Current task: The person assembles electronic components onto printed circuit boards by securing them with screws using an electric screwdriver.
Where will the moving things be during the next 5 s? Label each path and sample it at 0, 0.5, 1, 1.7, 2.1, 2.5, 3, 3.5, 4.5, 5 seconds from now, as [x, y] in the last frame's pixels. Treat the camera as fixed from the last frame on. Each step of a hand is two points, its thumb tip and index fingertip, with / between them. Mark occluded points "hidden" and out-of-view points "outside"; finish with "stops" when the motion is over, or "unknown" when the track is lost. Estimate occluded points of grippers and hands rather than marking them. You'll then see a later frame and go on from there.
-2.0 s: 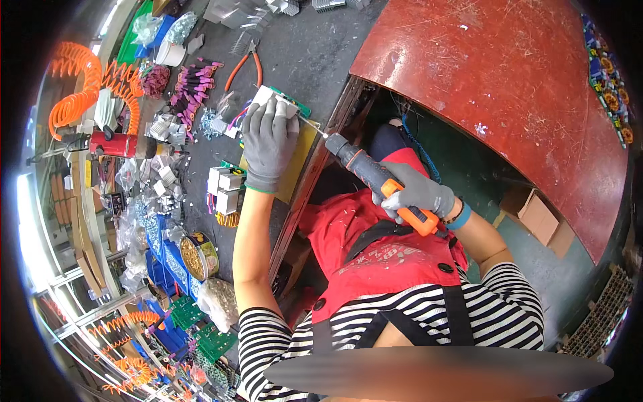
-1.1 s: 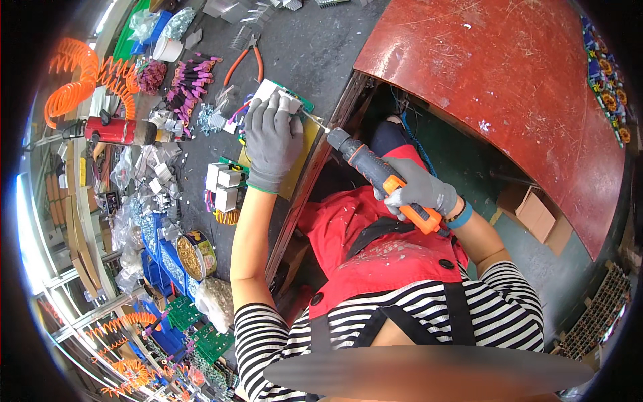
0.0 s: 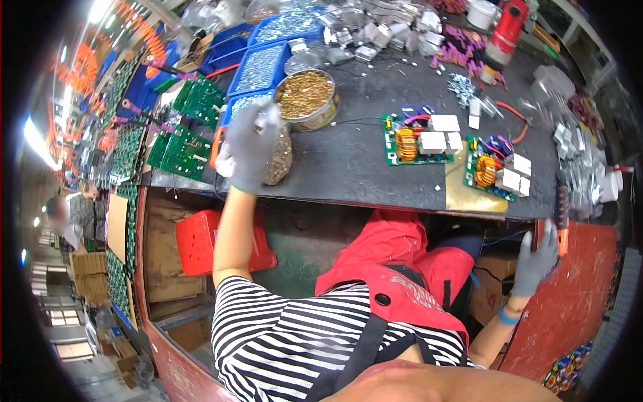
green circuit board with coil and heat sinks: [422, 137] [422, 137] [422, 137] [419, 136] [408, 137] stops
left hand: [274, 112]/[268, 103] [256, 107]/[255, 102] [245, 96]/[244, 92] [376, 155]/[374, 147] [370, 142]/[372, 144] [373, 143]/[373, 144] [372, 143]/[373, 143] [423, 184]/[425, 173] [461, 190]/[462, 169] [463, 189]/[465, 170]
right hand: [534, 235]/[550, 219] [463, 235]/[479, 210] [457, 231]/[470, 202] [409, 153]/[397, 131] [397, 152]/[391, 132] [397, 156]/[389, 135] [399, 158]/[390, 133] [477, 189]/[483, 153] [480, 187]/[482, 162] [480, 187]/[481, 161]

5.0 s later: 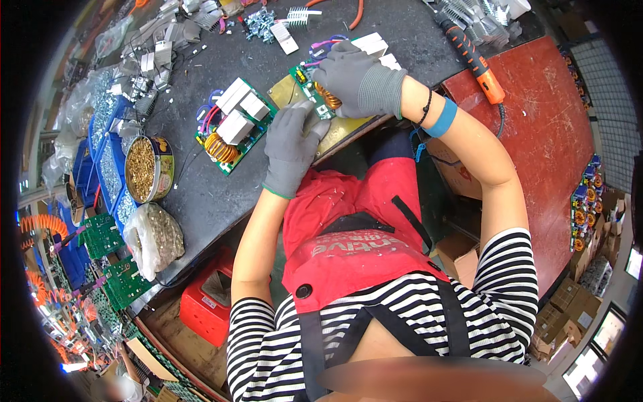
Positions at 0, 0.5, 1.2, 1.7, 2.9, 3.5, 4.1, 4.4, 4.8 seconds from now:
black cable with pink ends: hidden hidden hidden [202, 8] [198, 211] [201, 200] [201, 195] [206, 193] [200, 198]
black cable with pink ends: hidden hidden hidden hidden [279, 168] [282, 146] stops
left hand: [325, 124]/[310, 105] [216, 36]/[211, 35] outside [200, 13]/[209, 19] [210, 239]/[201, 215] [207, 204]/[196, 196] [213, 179]/[208, 172] [218, 179]/[212, 170] [131, 232]/[128, 232]
right hand: [344, 104]/[325, 79] [391, 7]/outside [377, 26]/[387, 13] [377, 25]/[387, 15] [282, 185]/[274, 177] [287, 155]/[278, 139] [312, 125]/[305, 103] [297, 67]/[295, 42] outside

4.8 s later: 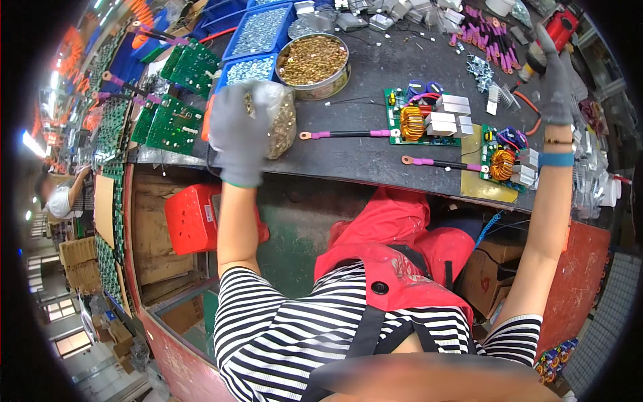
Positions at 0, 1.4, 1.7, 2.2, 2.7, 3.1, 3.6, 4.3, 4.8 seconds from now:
red pneumatic screwdriver: [556, 35] [508, 101] [488, 133] [496, 142] [508, 145] [505, 137] [471, 93] [432, 76] [416, 75]
left hand: [260, 92]/[256, 88] [377, 166]/[386, 159] [400, 190]/[411, 192] [405, 180]/[420, 181] [406, 182]/[419, 180] [368, 158]/[375, 149] [377, 141]/[374, 130] [377, 139]/[380, 128] [378, 137]/[380, 130]
right hand: [541, 38]/[540, 29] [515, 60]/[497, 34] [496, 93]/[487, 70] [507, 115]/[485, 93] [509, 124]/[499, 101] [504, 108]/[492, 97] [476, 54]/[479, 47] [414, 57]/[422, 54] [386, 71]/[400, 58]

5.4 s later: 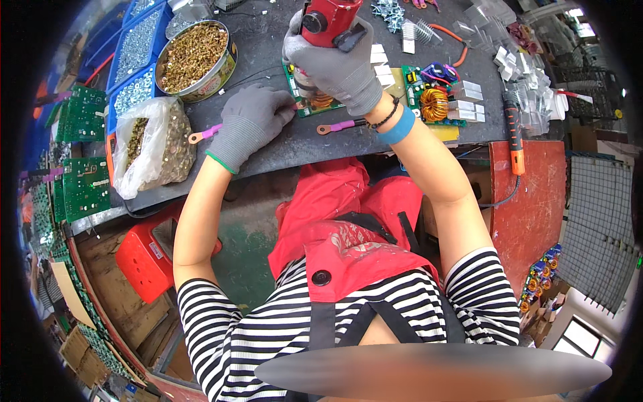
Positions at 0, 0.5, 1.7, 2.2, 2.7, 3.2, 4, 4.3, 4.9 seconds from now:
green circuit board with coil and heat sinks: [316, 90] [316, 90] [316, 90] [316, 90] [316, 90] [316, 90] [316, 90] [316, 90] [338, 77]
black cable with pink ends: [360, 123] [360, 123] [360, 123] [360, 123] [361, 117] [361, 110] [365, 109] [367, 112] [386, 123]
red pneumatic screwdriver: [323, 28] [502, 119] [548, 175] [572, 177] [537, 111] [521, 91] [516, 92] [525, 94] [544, 6]
left hand: [289, 114]/[287, 104] [345, 155]/[347, 139] [405, 196]/[401, 178] [428, 197]/[410, 142] [391, 117]/[392, 109] [393, 117]/[398, 112] [392, 116]/[397, 111] [393, 122]/[400, 115] [302, 122]/[300, 74]
right hand: [285, 46]/[294, 23] [473, 52]/[462, 24] [498, 133]/[500, 102] [513, 122]/[513, 95] [496, 57]/[504, 56] [466, 53]/[475, 53] [441, 72]/[454, 61] [467, 56]/[469, 45] [395, 130]/[403, 122]

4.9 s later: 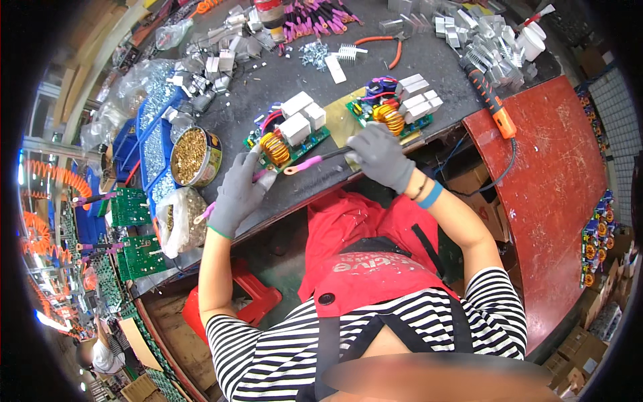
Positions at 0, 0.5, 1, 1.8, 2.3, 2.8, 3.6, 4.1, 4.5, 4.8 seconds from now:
green circuit board with coil and heat sinks: [394, 109] [450, 104] [346, 113] stops
green circuit board with coil and heat sinks: [287, 134] [301, 134] [278, 158] [276, 154] stops
black cable with pink ends: [231, 194] [204, 113] [206, 142] [209, 172] stops
black cable with pink ends: [334, 154] [373, 39] [268, 140] [282, 131] stops
red pneumatic screwdriver: [268, 12] [268, 12] [268, 12] [268, 12] [268, 12] [274, 11] [207, 142] [254, 147] [274, 131] [270, 130]
left hand: [271, 179]/[256, 145] [260, 108]/[244, 117] [240, 155]/[233, 168] [236, 152]/[229, 155] [167, 157]/[166, 145] [147, 152]/[148, 152] [286, 189]/[295, 182] [311, 181]/[331, 195] stops
right hand: [350, 155]/[351, 146] [399, 50]/[398, 60] [278, 130]/[296, 127] [299, 131]/[311, 116] [338, 39]/[331, 26] [310, 10]/[301, 9] [264, 61]/[262, 51] [279, 77]/[278, 64] [291, 99]/[282, 85] [293, 97]/[285, 84]

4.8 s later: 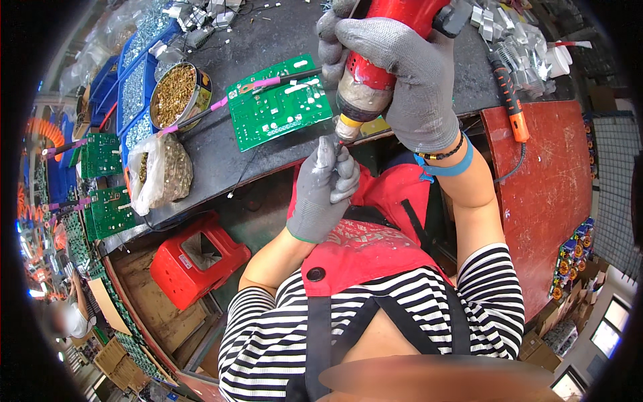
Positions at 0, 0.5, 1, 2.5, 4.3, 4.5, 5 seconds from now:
red pneumatic screwdriver: [378, 58] [388, 58] [346, 29] [328, 22] [311, 36] [297, 35] [296, 37]
left hand: [321, 140]/[341, 157] [319, 138]/[344, 156] [284, 165]/[289, 150] [234, 162]/[244, 151] [272, 162]/[279, 149] [250, 160]/[256, 151] [241, 151]/[247, 150]
right hand: [353, 32]/[339, 15] [366, 30]/[351, 9] outside outside outside [257, 4]/outside [260, 8]/outside

